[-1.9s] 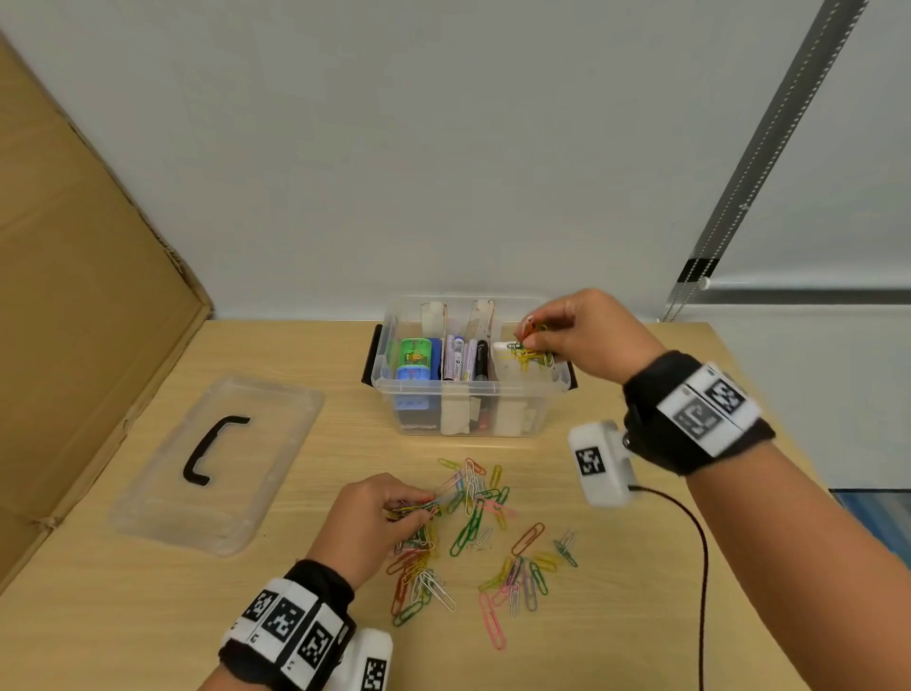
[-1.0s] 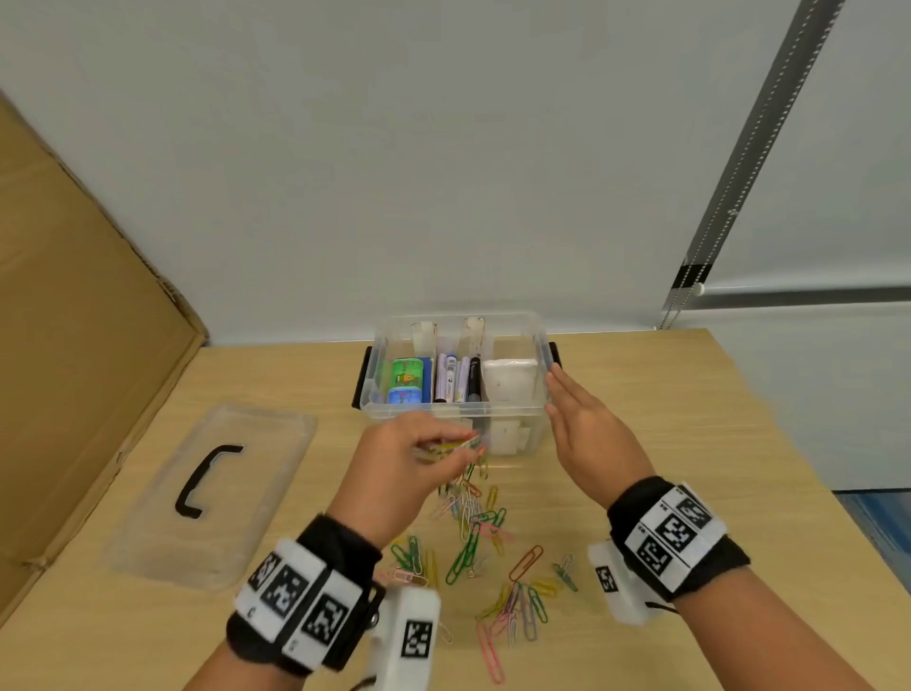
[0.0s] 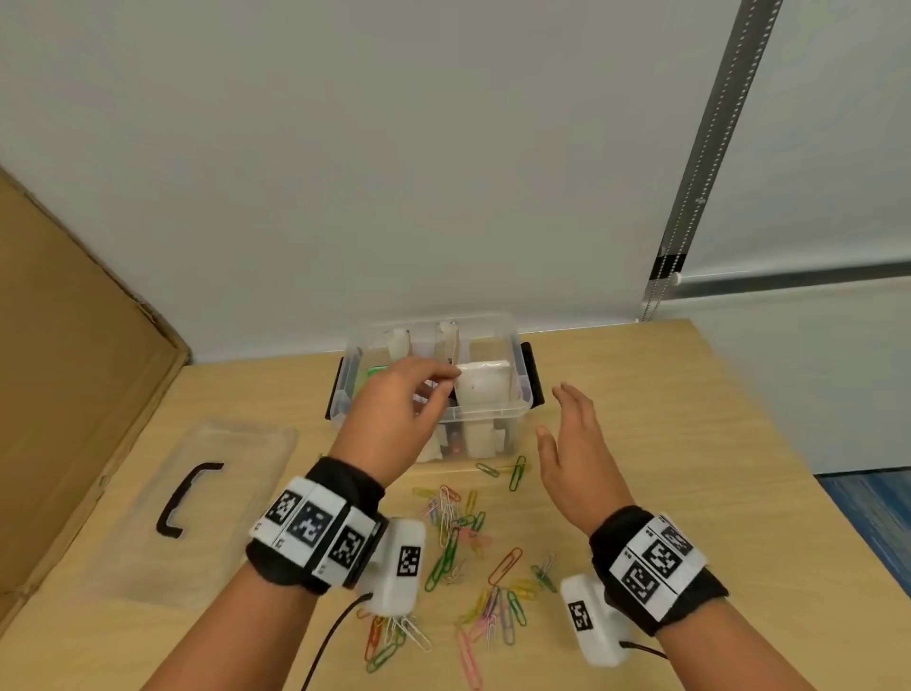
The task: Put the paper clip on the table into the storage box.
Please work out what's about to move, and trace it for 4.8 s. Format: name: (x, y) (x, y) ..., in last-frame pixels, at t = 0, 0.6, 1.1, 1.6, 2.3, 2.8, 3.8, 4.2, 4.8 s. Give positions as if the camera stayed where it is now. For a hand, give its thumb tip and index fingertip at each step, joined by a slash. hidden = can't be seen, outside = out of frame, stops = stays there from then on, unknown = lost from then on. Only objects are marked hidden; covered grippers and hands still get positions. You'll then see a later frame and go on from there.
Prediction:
bunch of colored paper clips: (455, 563) (447, 570) (450, 568) (453, 555) (446, 567) (446, 567) (446, 567) (446, 567) (431, 580)
left hand: (451, 380)/(465, 368) (419, 621)/(417, 544) (423, 610)/(426, 542) (406, 557)/(412, 550) (368, 533)/(367, 523) (379, 551)/(373, 548) (492, 391)/(487, 388) (431, 414)/(449, 396) (399, 620)/(401, 560)
right hand: (539, 426)/(548, 385) (463, 554)/(457, 514) (454, 628)/(458, 550) (466, 558)/(457, 546) (482, 386)/(469, 375) (473, 382)/(476, 378) (522, 452)/(512, 400) (504, 476)/(490, 436) (453, 580)/(423, 545)

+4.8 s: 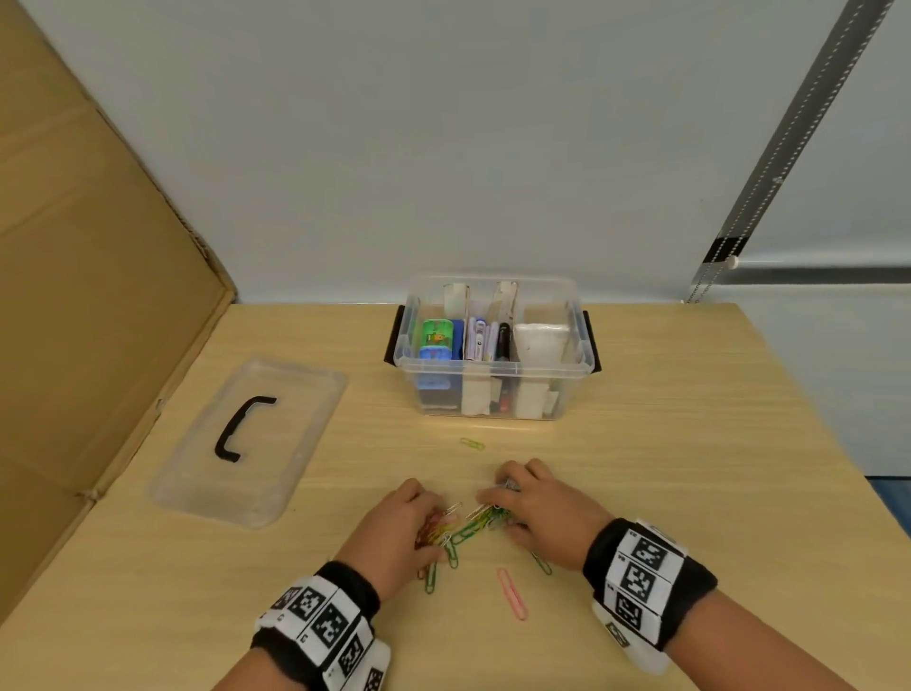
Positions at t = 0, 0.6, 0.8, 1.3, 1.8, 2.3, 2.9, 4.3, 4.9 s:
bunch of colored paper clips: (470, 524) (511, 481) (539, 449) (549, 320) hidden hidden hidden hidden hidden
small bunch of mixed paper clips: hidden (451, 508) (449, 505) (437, 482) (436, 485) (513, 361) hidden hidden hidden
small bunch of yellow and red paper clips: hidden hidden hidden hidden hidden hidden hidden (460, 474) (443, 499)
left hand: (453, 552)/(454, 499) (455, 507)/(456, 499) (460, 513)/(457, 507) (447, 488)/(450, 484) (445, 491)/(449, 486) (534, 368)/(535, 361) (565, 346)/(556, 341) (461, 479)/(473, 470) (444, 525)/(419, 523)
right hand: (504, 521)/(474, 488) (516, 482)/(503, 477) (529, 454)/(520, 447) (545, 317)/(539, 314) (535, 350)/(533, 341) (570, 383)/(573, 348) (569, 390)/(579, 344) (553, 496)/(538, 492) (513, 508)/(518, 509)

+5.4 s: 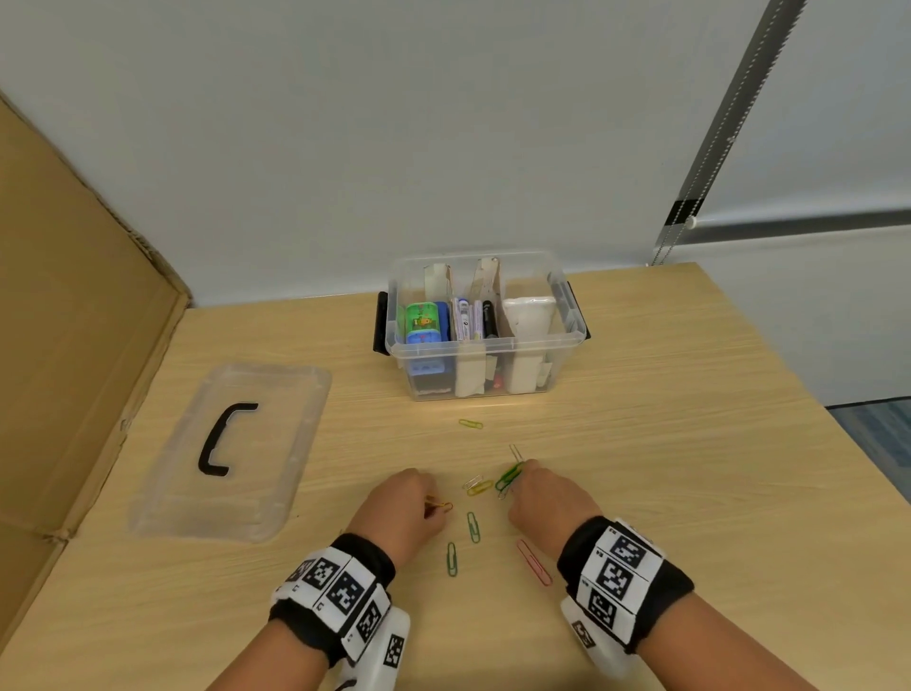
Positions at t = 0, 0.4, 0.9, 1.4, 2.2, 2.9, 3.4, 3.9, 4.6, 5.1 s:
small bunch of yellow and red paper clips: (440, 506) (417, 471) (424, 469) (512, 332) hidden hidden hidden hidden hidden hidden
small bunch of green and yellow paper clips: (510, 476) (510, 476) (510, 476) (510, 476) (510, 476) (504, 472) (508, 472) (559, 465) hidden hidden
left hand: (448, 494)/(435, 497) (430, 464)/(425, 471) (438, 466)/(435, 476) (531, 326)/(531, 341) (523, 291)/(545, 292) (474, 430)/(477, 427) (441, 462)/(452, 455) (487, 481)/(474, 468) (479, 475)/(472, 486) (465, 468)/(463, 492)
right hand: (527, 491)/(522, 483) (560, 357)/(562, 379) (520, 317)/(528, 319) (578, 367)/(570, 321) (587, 379)/(575, 321) (515, 467)/(510, 449) (518, 470)/(511, 453) (536, 443)/(542, 456) (502, 476)/(513, 489) (570, 463)/(572, 479)

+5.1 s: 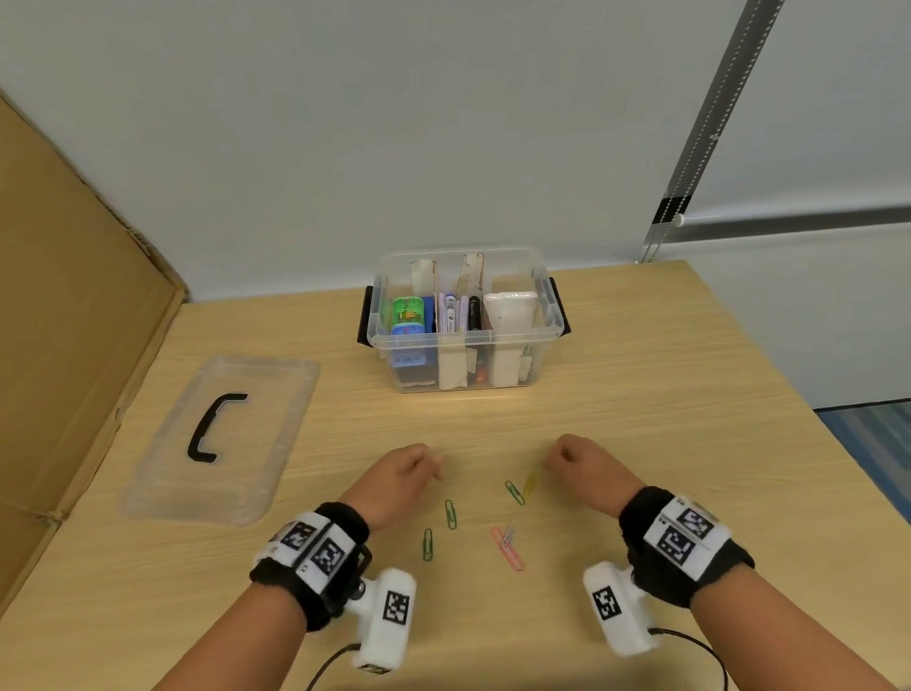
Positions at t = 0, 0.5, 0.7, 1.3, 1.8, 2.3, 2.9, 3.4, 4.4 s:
small bunch of green and yellow paper clips: hidden hidden (550, 467) (548, 479) (546, 489) hidden hidden hidden hidden
large pink paper clip: (507, 549) (507, 549) (507, 549) (507, 549) (507, 549) (507, 549) (507, 549) (457, 555) hidden
green paper clip: (427, 544) (427, 544) (427, 544) (427, 544) (427, 544) (427, 518) hidden hidden hidden
green paper clip: (450, 514) (441, 504) (440, 511) (415, 486) hidden hidden hidden hidden hidden
left hand: (442, 456)/(440, 479) (455, 517)/(451, 512) (451, 519)/(448, 511) (418, 465)/(425, 476) (434, 514)/(410, 529) (429, 515)/(421, 521) (382, 492)/(376, 513) (361, 477)/(351, 495) (353, 471)/(351, 488)
right hand: (547, 453)/(549, 469) (521, 462)/(529, 476) (548, 444)/(539, 462) (511, 482)/(513, 482) (526, 468)/(515, 476) (507, 523)/(502, 519) (494, 467)/(499, 494) (483, 537)/(468, 528) (508, 317)/(518, 315)

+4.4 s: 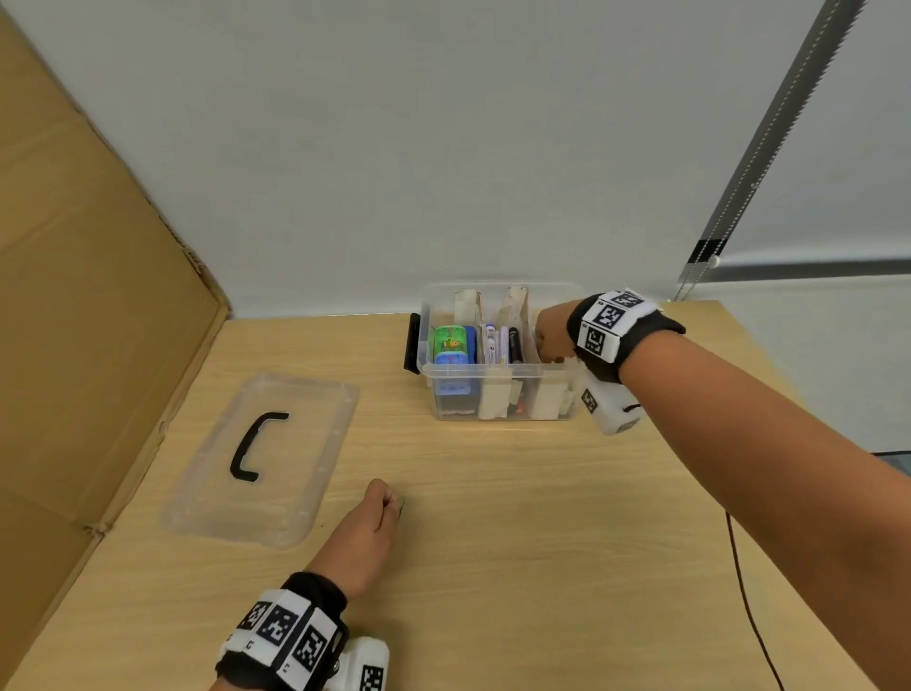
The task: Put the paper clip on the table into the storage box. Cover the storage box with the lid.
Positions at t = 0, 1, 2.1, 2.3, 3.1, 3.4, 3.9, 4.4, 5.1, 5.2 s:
clear plastic lid with black handle: (265, 456) (265, 456) (265, 456) (272, 457) (283, 459) (290, 388) (489, 316) (502, 330) stops
left hand: (398, 499)/(396, 517) (573, 334)/(573, 329) (283, 428)/(268, 400) (243, 459)/(213, 428) (213, 442)/(210, 431) (209, 373)/(213, 337) (399, 309)/(347, 250) (452, 325)/(427, 309) (451, 327)/(422, 322) (447, 318)/(414, 321)
right hand: (550, 351)/(559, 349) (598, 361)/(590, 333) (565, 387)/(549, 353) (433, 440)/(413, 427) (317, 458)/(328, 402) (315, 358)/(343, 288) (608, 281)/(612, 272) (573, 318)/(593, 306) (539, 315)/(589, 293) (536, 317)/(587, 293)

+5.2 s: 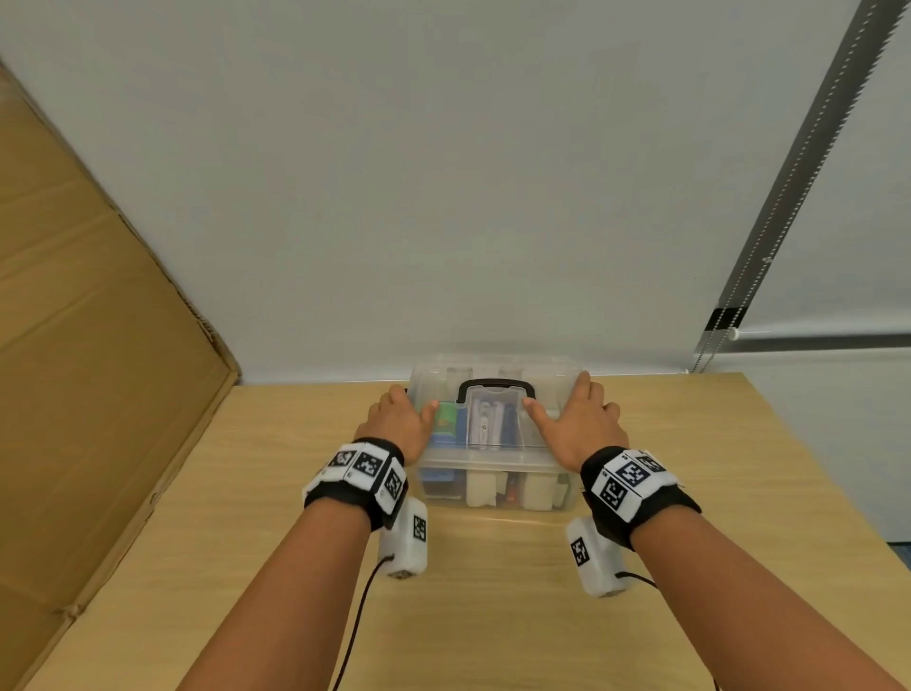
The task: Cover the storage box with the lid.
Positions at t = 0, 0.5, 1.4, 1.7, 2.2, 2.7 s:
left hand: (434, 399)/(403, 399) (443, 403)/(396, 394) (455, 409)/(418, 384) (455, 411)/(419, 387) (454, 412)/(417, 390) (445, 415)/(397, 396)
right hand: (526, 400)/(584, 373) (515, 404)/(580, 371) (511, 414)/(586, 364) (510, 413)/(585, 357) (524, 408)/(572, 365) (533, 405)/(587, 360)

